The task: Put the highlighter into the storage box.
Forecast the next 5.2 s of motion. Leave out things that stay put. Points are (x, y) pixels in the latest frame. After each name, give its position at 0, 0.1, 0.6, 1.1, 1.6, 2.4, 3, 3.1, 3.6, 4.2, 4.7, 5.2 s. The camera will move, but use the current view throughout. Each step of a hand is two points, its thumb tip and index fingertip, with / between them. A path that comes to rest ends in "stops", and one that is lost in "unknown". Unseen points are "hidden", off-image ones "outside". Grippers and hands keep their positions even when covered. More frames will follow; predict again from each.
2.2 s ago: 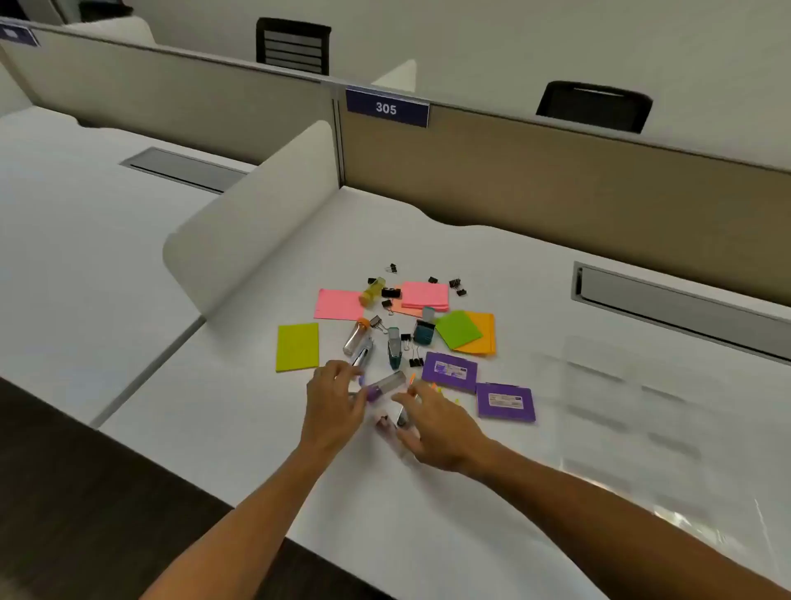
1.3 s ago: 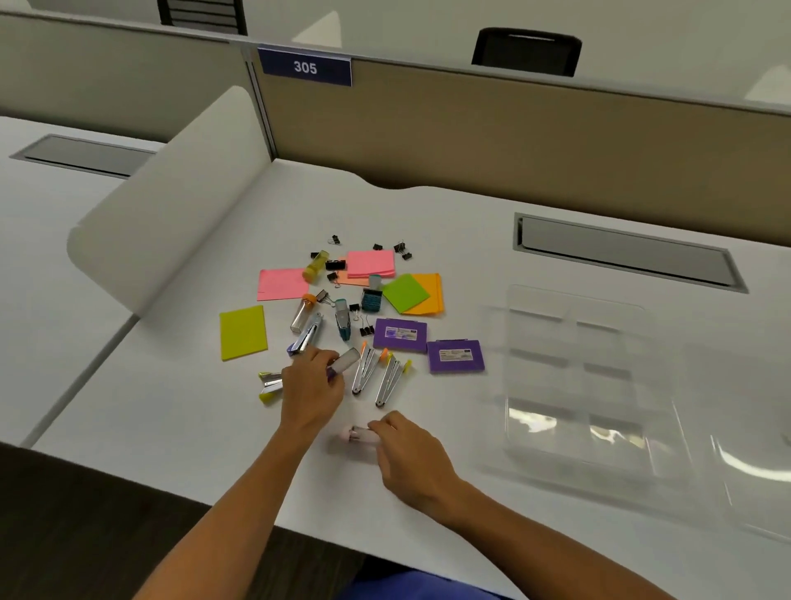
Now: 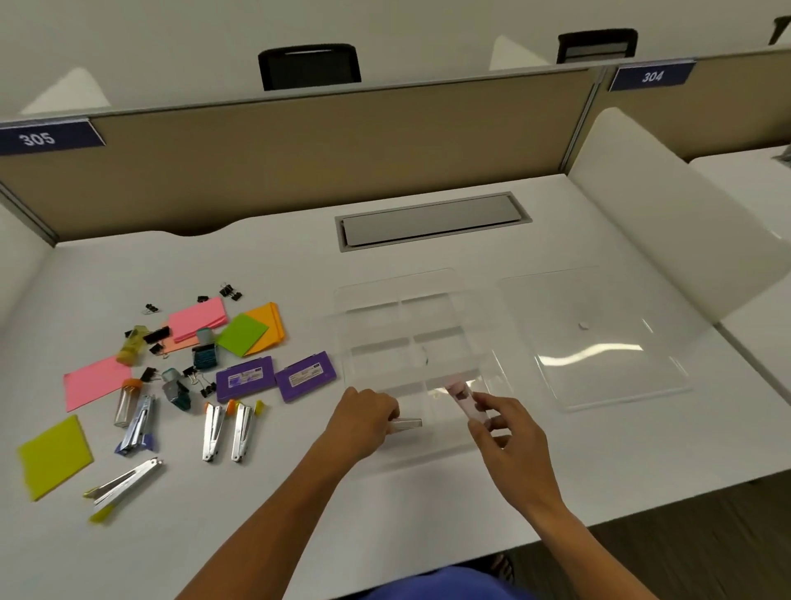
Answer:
clear tube with pink cap: (466, 401) (458, 397) (394, 396) (391, 414) stops
silver stapler with orange tips: (215, 430) (215, 430) (215, 430) (215, 430) (215, 430) (215, 430) (216, 424) (217, 424) (225, 415) (225, 443) (241, 438) (334, 405)
silver stapler with yellow tips: (243, 432) (243, 432) (243, 432) (243, 432) (243, 432) (243, 432) (244, 425) (248, 426) (261, 445) (275, 491) (327, 480) (445, 412)
left hand: (392, 419)/(394, 413) (393, 422)/(396, 410) (340, 422)/(341, 402) (285, 474)/(283, 454) (240, 481)/(237, 461) (137, 466)/(128, 447) (225, 441)/(214, 407) (228, 438)/(214, 403) (233, 433)/(213, 400) (232, 460)/(199, 419) (267, 444)/(238, 419) (337, 416)/(319, 387)
right hand: (470, 424)/(474, 398) (462, 420)/(464, 393) (416, 405)/(401, 382) (419, 408)/(411, 406) (331, 402)/(334, 395) (225, 435)/(228, 417) (224, 444)/(237, 414) (225, 448)/(241, 418) (258, 479)/(250, 445) (279, 507)/(249, 479) (328, 500)/(324, 422) (446, 431)/(432, 387)

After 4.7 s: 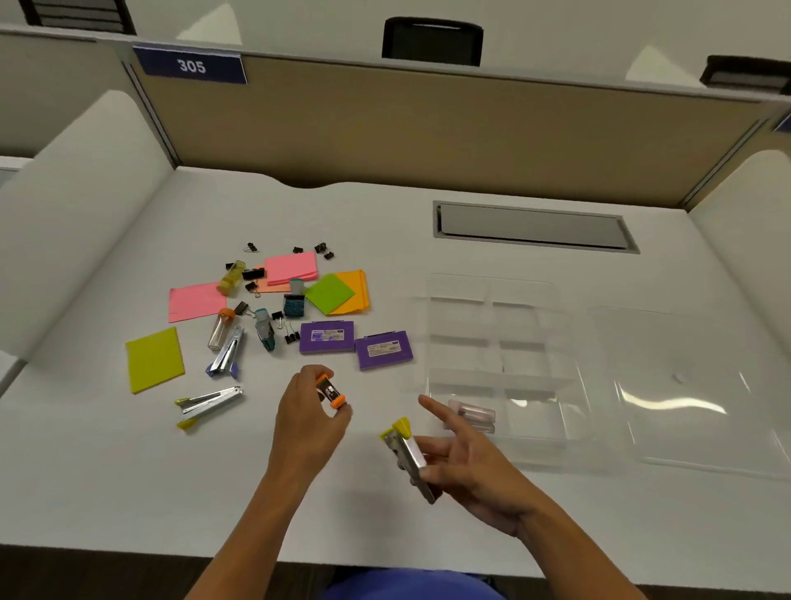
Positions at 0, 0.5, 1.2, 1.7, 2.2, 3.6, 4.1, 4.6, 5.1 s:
silver stapler with orange tips: (330, 392) (430, 389) (534, 417) (541, 427) (537, 425) (537, 434) stops
silver stapler with yellow tips: (412, 459) (541, 430) (609, 419) (600, 418) (546, 397) (536, 414) stops
left hand: (352, 406)/(332, 374) (430, 401)/(420, 368) (547, 433)/(535, 398) (540, 432)/(530, 400) (521, 436)/(526, 430) (371, 426)/(372, 406) (275, 402)/(274, 384) (227, 335)/(219, 321) (237, 318)/(201, 301)
right hand: (412, 478)/(415, 403) (544, 450)/(534, 400) (605, 433)/(616, 390) (599, 429)/(611, 390) (557, 413)/(542, 384) (420, 390)/(413, 375) (319, 384)/(311, 368) (263, 333)/(257, 319) (244, 277)/(222, 247)

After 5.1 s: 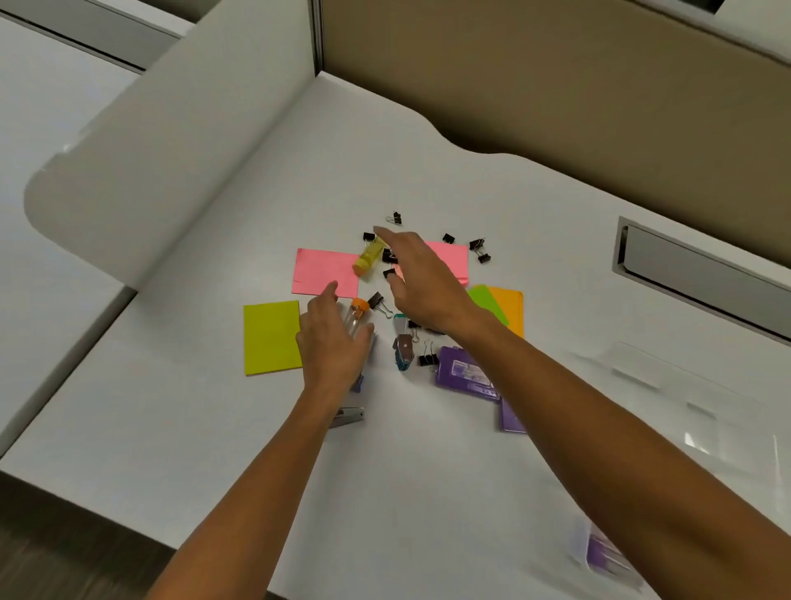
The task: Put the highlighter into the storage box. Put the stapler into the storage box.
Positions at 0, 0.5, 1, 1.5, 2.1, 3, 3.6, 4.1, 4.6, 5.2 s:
clear tube with orange cap: (355, 314) (355, 314) (354, 323) (394, 364) (651, 516) (630, 519) stops
yellow tube with yellow cap: (368, 256) (358, 274) (370, 291) (471, 331) (740, 470) (731, 565) (629, 547) (616, 550) (621, 552) (627, 555)
left hand: (370, 318)/(333, 283) (361, 314)/(351, 299) (369, 327)/(354, 309) (414, 355)/(383, 320) (652, 513)/(630, 482) (620, 536)/(611, 502) (584, 522)/(579, 490) (498, 509)/(493, 482) (380, 469)/(363, 432) (323, 442)/(312, 397)
right hand: (396, 276)/(381, 229) (377, 277)/(357, 272) (373, 297)/(363, 282) (459, 350)/(455, 325) (747, 489)/(726, 446) (727, 574)/(724, 539) (637, 560)/(630, 529) (635, 539)/(624, 521) (508, 497)/(504, 456) (384, 420)/(367, 371)

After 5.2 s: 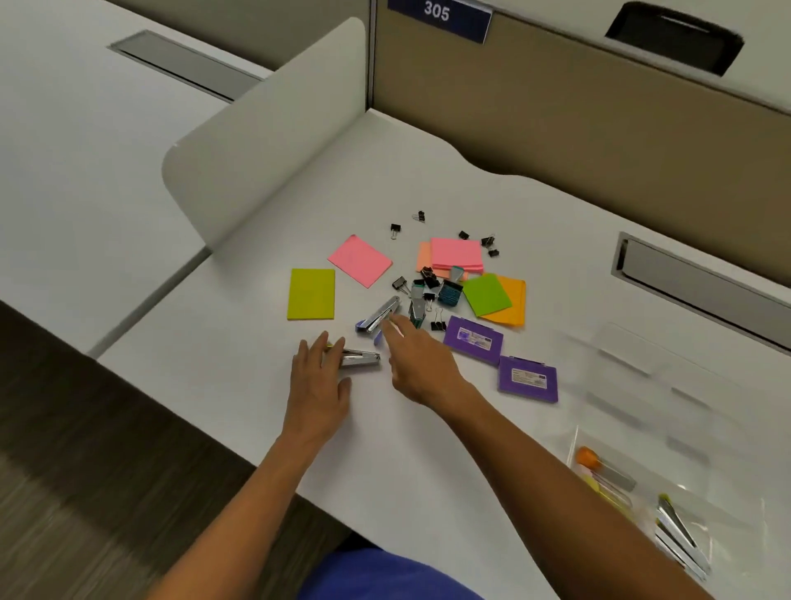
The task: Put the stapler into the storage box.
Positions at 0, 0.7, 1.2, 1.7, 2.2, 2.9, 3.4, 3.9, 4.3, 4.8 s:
silver stapler with yellow tips: (352, 359) (333, 378) (333, 412) (477, 416) (636, 484) (698, 549) (682, 536) (680, 536) (667, 519) hidden
silver and blue stapler: (378, 318) (377, 349) (410, 388) (624, 466) outside outside outside (753, 540) (715, 526) (692, 525)
teal and grey tape dispenser: (417, 304) (421, 316) (419, 323) stops
left hand: (342, 380)/(338, 341) (319, 396)/(319, 364) (327, 418)/(316, 395) (463, 412)/(461, 408) (630, 474)/(626, 447) (694, 561)/(704, 526) (656, 543)/(677, 521) (664, 537)/(681, 516) (645, 527)/(650, 503) (619, 520)/(619, 488)
right hand: (396, 364)/(385, 321) (386, 355)/(380, 336) (404, 397)/(401, 378) (600, 441)/(583, 424) (749, 496)/(755, 475) outside (782, 549)/(790, 524) (708, 532)/(721, 511) (687, 525)/(692, 512) (685, 531)/(683, 518)

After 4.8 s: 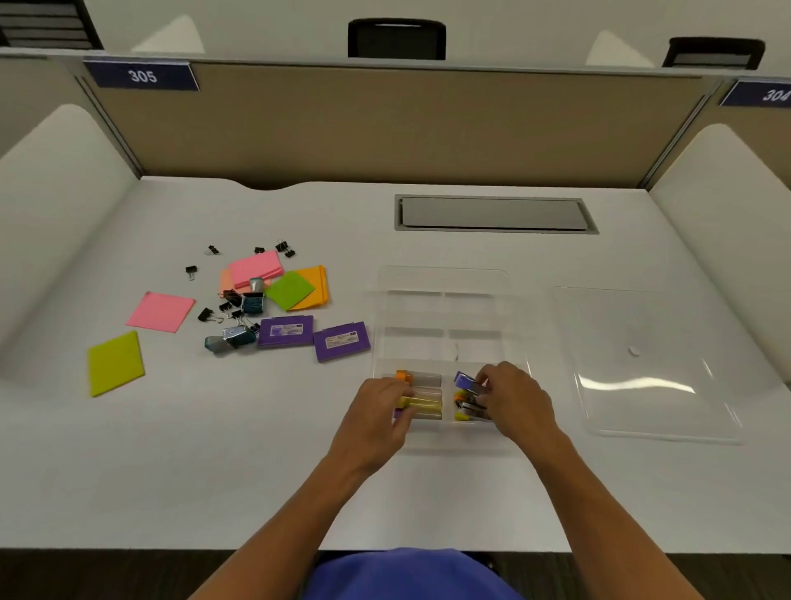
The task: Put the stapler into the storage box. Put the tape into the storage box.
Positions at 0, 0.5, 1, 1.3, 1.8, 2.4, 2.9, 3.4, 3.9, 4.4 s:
flat purple box with label: (285, 330) (285, 330) (285, 330) (285, 330) (285, 330) (285, 330) (285, 330) (285, 330) (295, 329) (291, 353)
flat purple box with label: (341, 340) (341, 340) (341, 340) (341, 340) (341, 340) (341, 340) (341, 340) (341, 340) (328, 346) (326, 350)
left hand: (416, 409)/(414, 385) (413, 411)/(409, 388) (412, 411)/(409, 389) (412, 410)/(408, 387) (413, 410)/(409, 387) (404, 411)/(401, 390) (392, 417)/(394, 396) (295, 362)/(282, 326) (290, 353)/(294, 317) (295, 370)/(289, 338)
right hand: (481, 392)/(480, 384) (480, 390)/(485, 386) (477, 395)/(484, 377) (482, 394)/(491, 374) (482, 400)/(479, 387) (443, 383)/(443, 362) (393, 371)/(391, 353) (310, 368)/(316, 327) (335, 364)/(326, 314) (334, 372)/(328, 328)

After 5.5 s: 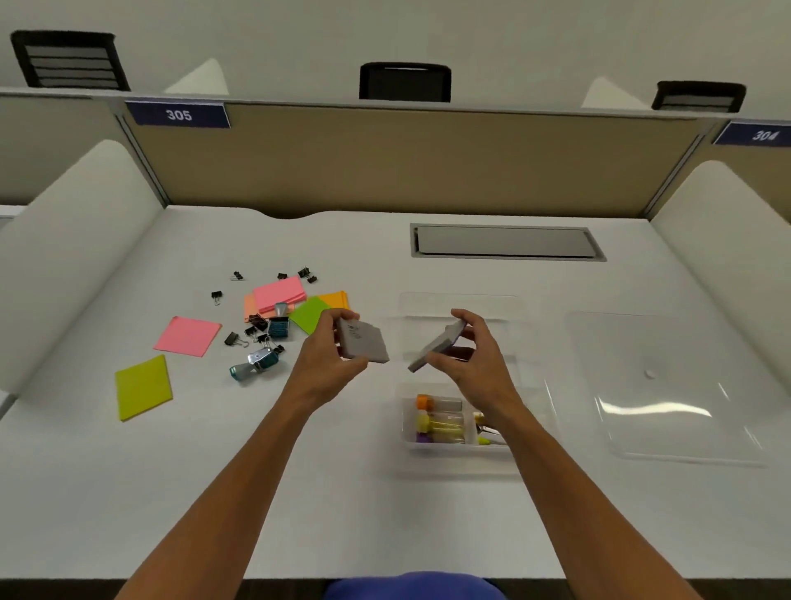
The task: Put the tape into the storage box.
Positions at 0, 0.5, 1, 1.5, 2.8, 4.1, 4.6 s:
flat purple box with label: (362, 340) (419, 351) (439, 362) (444, 368) (417, 369) hidden hidden
flat purple box with label: (438, 345) (500, 348) (524, 358) (518, 367) (434, 358) (415, 364) hidden
left hand: (365, 359)/(355, 321) (419, 368)/(414, 324) (441, 382)/(432, 337) (429, 378)/(434, 352) (346, 396)/(345, 370) (331, 405)/(325, 386) (296, 393)/(286, 375)
right hand: (424, 356)/(449, 310) (490, 360)/(523, 321) (516, 368)/(553, 332) (509, 379)/(544, 339) (427, 371)/(446, 337) (398, 380)/(416, 376) (364, 355)/(368, 317)

